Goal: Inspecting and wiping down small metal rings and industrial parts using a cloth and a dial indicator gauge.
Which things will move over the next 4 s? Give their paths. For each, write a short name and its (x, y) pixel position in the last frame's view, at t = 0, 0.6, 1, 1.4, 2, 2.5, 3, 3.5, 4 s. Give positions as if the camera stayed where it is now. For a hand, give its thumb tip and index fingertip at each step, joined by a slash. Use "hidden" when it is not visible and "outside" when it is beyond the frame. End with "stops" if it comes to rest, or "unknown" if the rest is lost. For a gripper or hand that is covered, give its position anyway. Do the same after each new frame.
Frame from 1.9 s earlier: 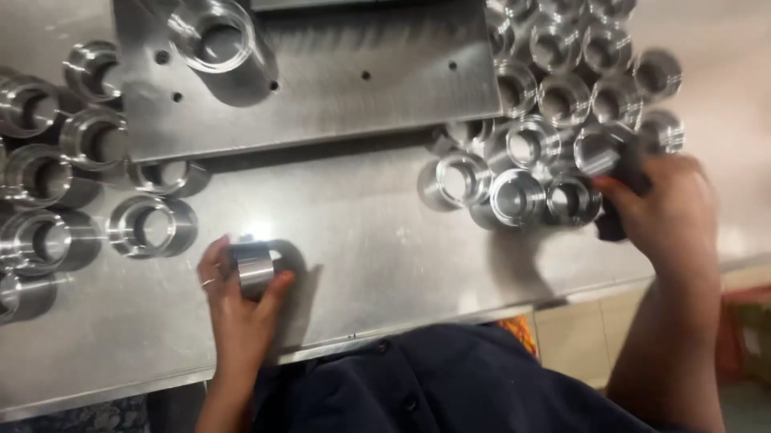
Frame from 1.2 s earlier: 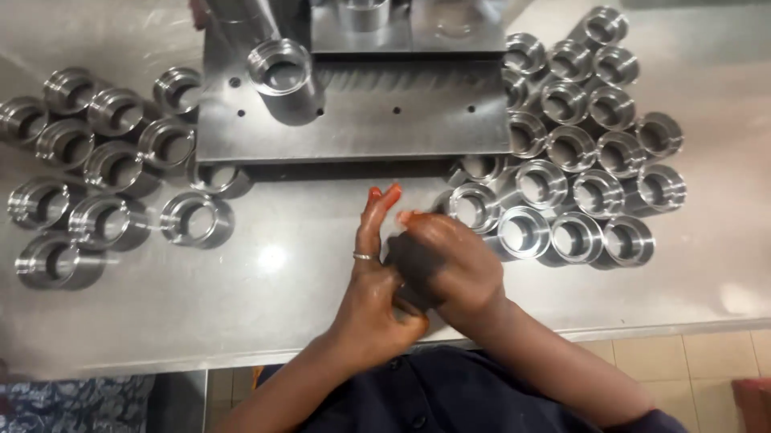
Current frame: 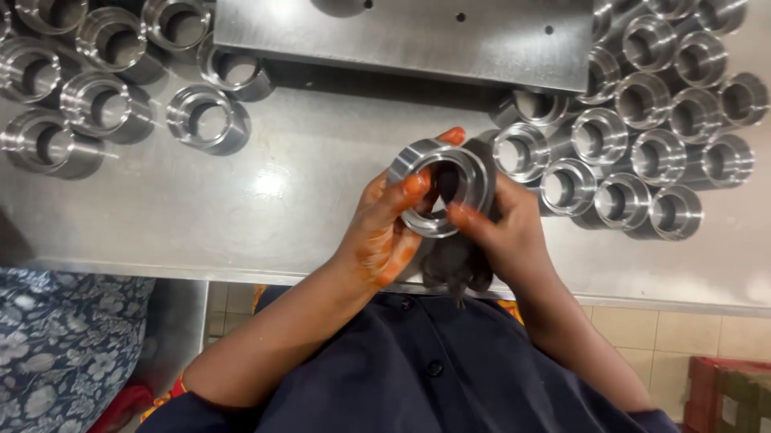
dark cloth: (460, 255) (436, 211) (549, 45) outside outside outside (459, 196) (456, 223) (470, 155)
shiny steel ring: (438, 188) (423, 181) (514, 18) outside hidden hidden (451, 175) (474, 127) (474, 127)
shiny steel ring: (202, 117) (202, 117) (202, 117) (256, 138) (354, 183) (362, 186) (364, 182) (432, 238) (460, 218)
left hand: (407, 172)/(442, 142) (387, 148)/(425, 140) (335, 130)/(333, 99) (284, 149)/(261, 137) (340, 172)/(369, 158) (360, 182)/(377, 158) (383, 214)/(370, 151) (458, 259)/(455, 223) (453, 255)/(441, 241)
right hand: (451, 214)/(460, 188) (432, 247)/(446, 230) (552, 86)/(553, 57) outside outside outside (466, 208)/(462, 189) (430, 212)/(442, 185) (433, 195)/(433, 158)

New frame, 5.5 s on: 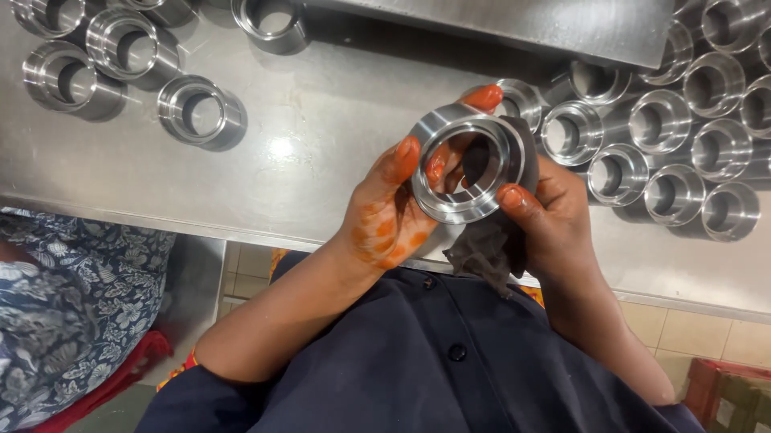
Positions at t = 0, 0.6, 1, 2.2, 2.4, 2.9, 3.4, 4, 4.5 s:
dark cloth: (494, 235) (455, 191) (447, 188) (449, 187) (450, 189) (448, 190) (452, 194) (446, 189) (511, 191)
shiny steel ring: (464, 164) outside outside outside outside outside outside stops
shiny steel ring: outside outside outside outside outside outside outside (272, 35) (359, 140)
shiny steel ring: (270, 18) (270, 18) (270, 18) (270, 18) (270, 18) (270, 18) (270, 18) (291, 60) (332, 49)
shiny steel ring: outside outside outside outside outside outside outside outside (263, 14)
left hand: (403, 138)/(480, 109) outside outside outside outside outside outside (305, 65)/(273, 11) (388, 175)/(367, 148)
right hand: (507, 191)/(482, 171) (446, 182)/(460, 174) (437, 186)/(452, 174) (442, 190)/(454, 171) (443, 191)/(455, 173) (439, 192)/(453, 172) (441, 194)/(454, 173) (440, 193)/(453, 173) (571, 182)/(494, 130)

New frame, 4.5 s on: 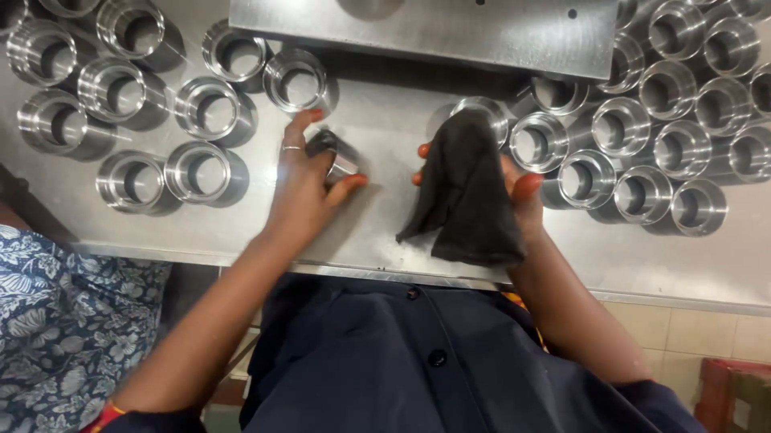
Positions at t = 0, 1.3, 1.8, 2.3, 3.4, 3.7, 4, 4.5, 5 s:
dark cloth: (465, 192) (485, 278) (492, 173) (470, 221) outside outside outside outside outside
shiny steel ring: (334, 156) (471, 225) (418, 188) (421, 168) outside outside hidden hidden hidden
left hand: (361, 187)/(341, 164) (459, 264)/(442, 254) (396, 206)/(432, 145) (394, 160)/(432, 123) (339, 118)/(307, 101) stops
right hand: (513, 180)/(447, 138) (435, 206)/(431, 179) (454, 205)/(471, 172) (447, 190)/(449, 159) outside outside outside outside outside

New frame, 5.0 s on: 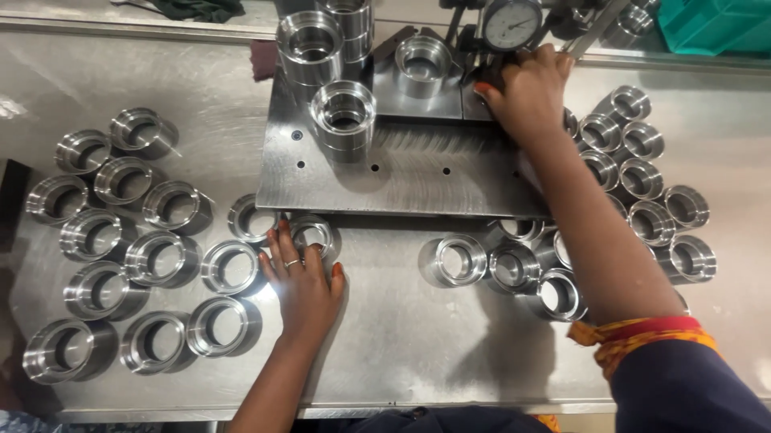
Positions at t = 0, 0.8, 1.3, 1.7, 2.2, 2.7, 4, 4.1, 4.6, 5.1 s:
dark cloth: (492, 82) (508, 268) (466, 375) (480, 368) (463, 394) (438, 378) (505, 68) (494, 62) (482, 59) (481, 68)
shiny steel ring: hidden (495, 232) (489, 256) (485, 275) (480, 299) stops
shiny steel ring: (310, 238) (334, 282) (471, 345) (464, 385) (437, 342) (416, 335) (512, 50) (519, 45) hidden hidden
left hand: (338, 267)/(317, 251) (363, 303)/(342, 291) (486, 380)/(484, 331) (476, 401)/(475, 376) (405, 352)/(435, 298) (368, 310)/(402, 297) (359, 285)/(361, 281) stops
right hand: (483, 93)/(511, 84) (492, 287)/(515, 262) (460, 359)/(471, 341) (453, 337)/(460, 302) (452, 409)/(486, 396) (446, 396)/(462, 369) (498, 90)/(512, 72) (485, 83)/(506, 68) (480, 80)/(503, 67) (474, 81)/(504, 74)

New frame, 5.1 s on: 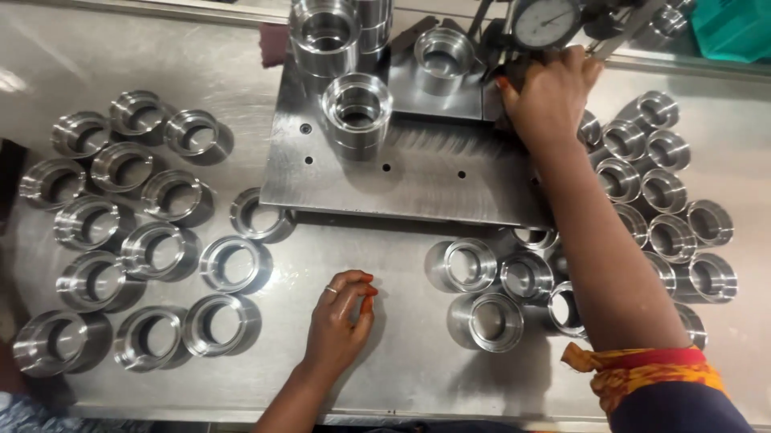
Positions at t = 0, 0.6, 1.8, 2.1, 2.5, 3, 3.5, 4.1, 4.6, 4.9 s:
dark cloth: (512, 77) (554, 380) (492, 391) (542, 416) (484, 432) (470, 365) (574, 88) (567, 85) (551, 136) (652, 398)
shiny steel ring: hidden (546, 363) (578, 381) stops
shiny steel ring: (231, 265) (231, 265) (231, 265) (231, 265) (231, 265) (231, 265) (231, 265) (231, 265) (257, 270) (260, 281)
shiny steel ring: (218, 325) (223, 340) (453, 389) (458, 394) (439, 376) (448, 337) (564, 70) (561, 70) (553, 120) (606, 359)
left hand: (369, 301)/(371, 295) (274, 357)/(234, 352) (442, 423)/(460, 337) (432, 412)/(459, 336) (393, 368)/(431, 339) (414, 329)/(441, 302) (287, 277)/(253, 268) (284, 286)/(262, 278) (279, 281)/(262, 283) (281, 278)/(258, 293)
right hand: (504, 90)/(536, 84) (553, 406)/(559, 383) (473, 425)/(479, 387) (495, 432)/(511, 386) outside (465, 398)/(476, 373) (566, 122)/(575, 98) (543, 104)/(570, 94) (536, 156)/(565, 144) (619, 401)/(640, 388)

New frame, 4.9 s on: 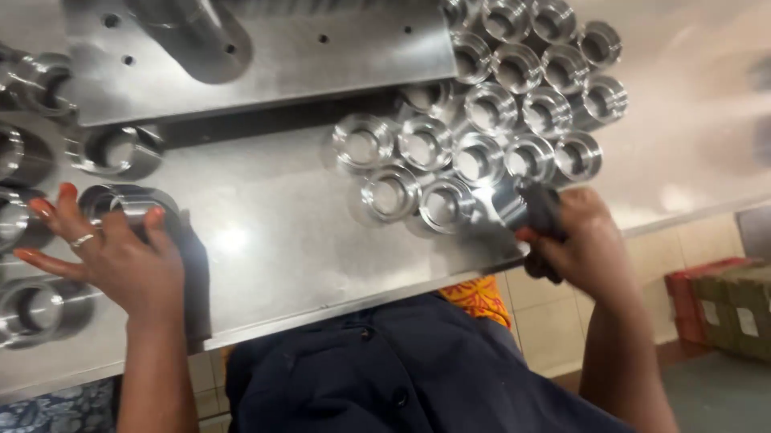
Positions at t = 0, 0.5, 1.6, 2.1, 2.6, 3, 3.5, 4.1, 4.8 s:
dark cloth: (542, 223) (528, 229) (372, 333) (371, 282) (365, 266) outside outside outside outside
shiny steel ring: (124, 210) (369, 287) (274, 363) (327, 292) (334, 275) outside hidden hidden hidden
shiny steel ring: (506, 202) hidden (525, 184) stops
shiny steel ring: (39, 310) (39, 310) (39, 310) (39, 310) (39, 310) (26, 269) (67, 269) (61, 274) (83, 270)
left hand: (153, 205)/(142, 230) (397, 304)/(355, 223) (275, 335)/(321, 253) (287, 263)/(332, 238) (289, 248)/(333, 207) (128, 264)/(52, 268) (131, 272)/(97, 280) (126, 273)/(93, 282) (129, 267)/(103, 286)
right hand: (515, 234)/(532, 217) (490, 224)/(506, 198) (386, 357)/(402, 333) (382, 299)/(392, 266) (375, 313)/(376, 279) outside outside outside outside

